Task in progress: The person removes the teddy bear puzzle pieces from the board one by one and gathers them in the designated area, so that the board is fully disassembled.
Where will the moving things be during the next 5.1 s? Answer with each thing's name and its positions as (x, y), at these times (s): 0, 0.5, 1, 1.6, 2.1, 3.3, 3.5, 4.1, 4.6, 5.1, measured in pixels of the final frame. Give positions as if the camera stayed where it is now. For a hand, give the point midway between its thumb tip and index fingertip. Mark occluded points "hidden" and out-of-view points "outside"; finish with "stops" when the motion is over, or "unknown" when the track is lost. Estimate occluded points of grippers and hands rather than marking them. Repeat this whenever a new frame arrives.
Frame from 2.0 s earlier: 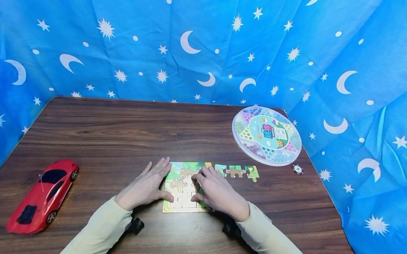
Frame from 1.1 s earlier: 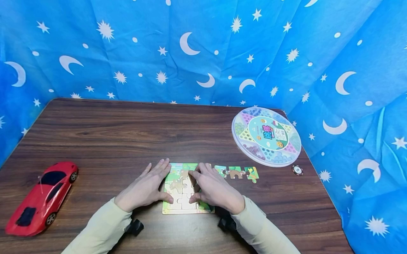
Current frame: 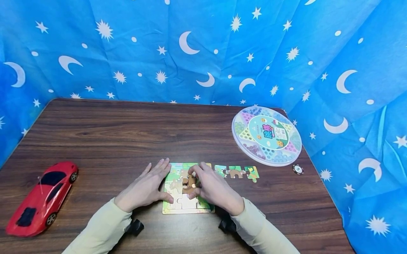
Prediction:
brown bear face puzzle piece: (189, 184) (189, 184) (188, 186) (205, 173) (237, 182) (238, 188) (238, 188) hidden hidden hidden
right hand: (191, 186) (191, 185) (190, 185) (204, 173) (243, 180) (242, 182) (241, 181) (214, 176) (202, 186) (205, 187)

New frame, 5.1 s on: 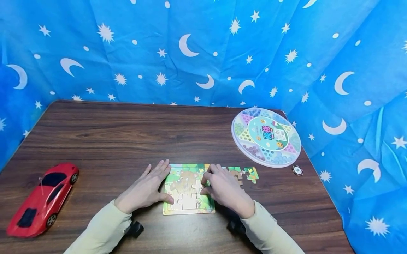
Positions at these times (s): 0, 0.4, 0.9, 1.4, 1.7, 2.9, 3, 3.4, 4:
green and brown bear arm puzzle piece: (201, 187) (201, 187) (199, 187) (200, 186) (200, 186) (199, 186) (200, 186) (202, 181) (228, 173)
right hand: (205, 188) (206, 186) (205, 185) (204, 188) (202, 185) (202, 186) (203, 185) (204, 183) (230, 173)

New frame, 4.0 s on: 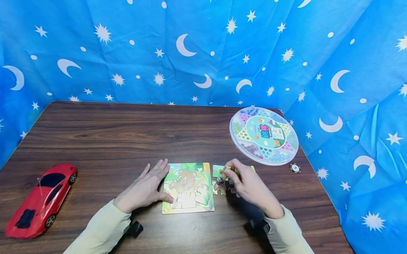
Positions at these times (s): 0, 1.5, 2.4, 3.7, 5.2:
green and brown bear arm puzzle piece: (226, 171) (254, 186) stops
right hand: (228, 171) (257, 181) (258, 182) (202, 192) (200, 192)

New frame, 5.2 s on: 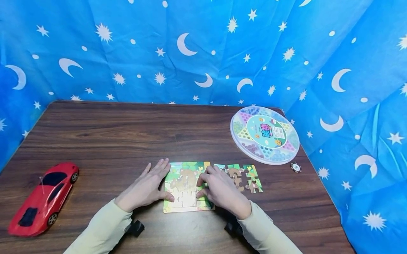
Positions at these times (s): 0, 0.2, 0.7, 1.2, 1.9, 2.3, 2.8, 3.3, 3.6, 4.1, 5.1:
square teddy bear puzzle board: (189, 187) (189, 187) (189, 186) (188, 183) (185, 176) stops
green corner puzzle piece with bear foot: (176, 201) (176, 201) (176, 200) (175, 196) (173, 189) stops
purple and brown puzzle piece: (189, 202) (189, 202) (189, 201) (188, 197) (185, 190) stops
right hand: (200, 191) (200, 190) (201, 190) (199, 186) (197, 186) (197, 188) (197, 185) (197, 185) (199, 185) (198, 186) (173, 185)

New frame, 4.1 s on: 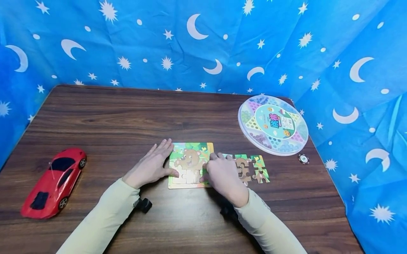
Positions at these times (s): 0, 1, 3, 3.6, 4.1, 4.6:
green corner puzzle piece with bear foot: (180, 178) (180, 176) (231, 198) (231, 201) (231, 204) (231, 204)
right hand: (205, 177) (181, 175) (232, 191) (231, 189) (210, 174) (198, 178)

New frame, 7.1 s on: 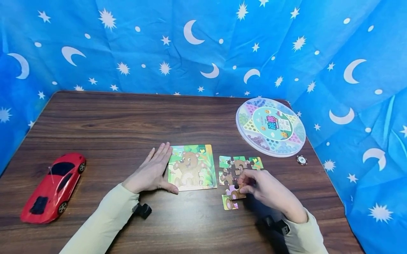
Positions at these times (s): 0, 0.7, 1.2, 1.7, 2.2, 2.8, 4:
purple and brown puzzle piece: (236, 193) (246, 198) (249, 200) (247, 200) (244, 201) (244, 201) hidden
right hand: (242, 188) (253, 193) (256, 193) (255, 193) (249, 184) (205, 172) (206, 174)

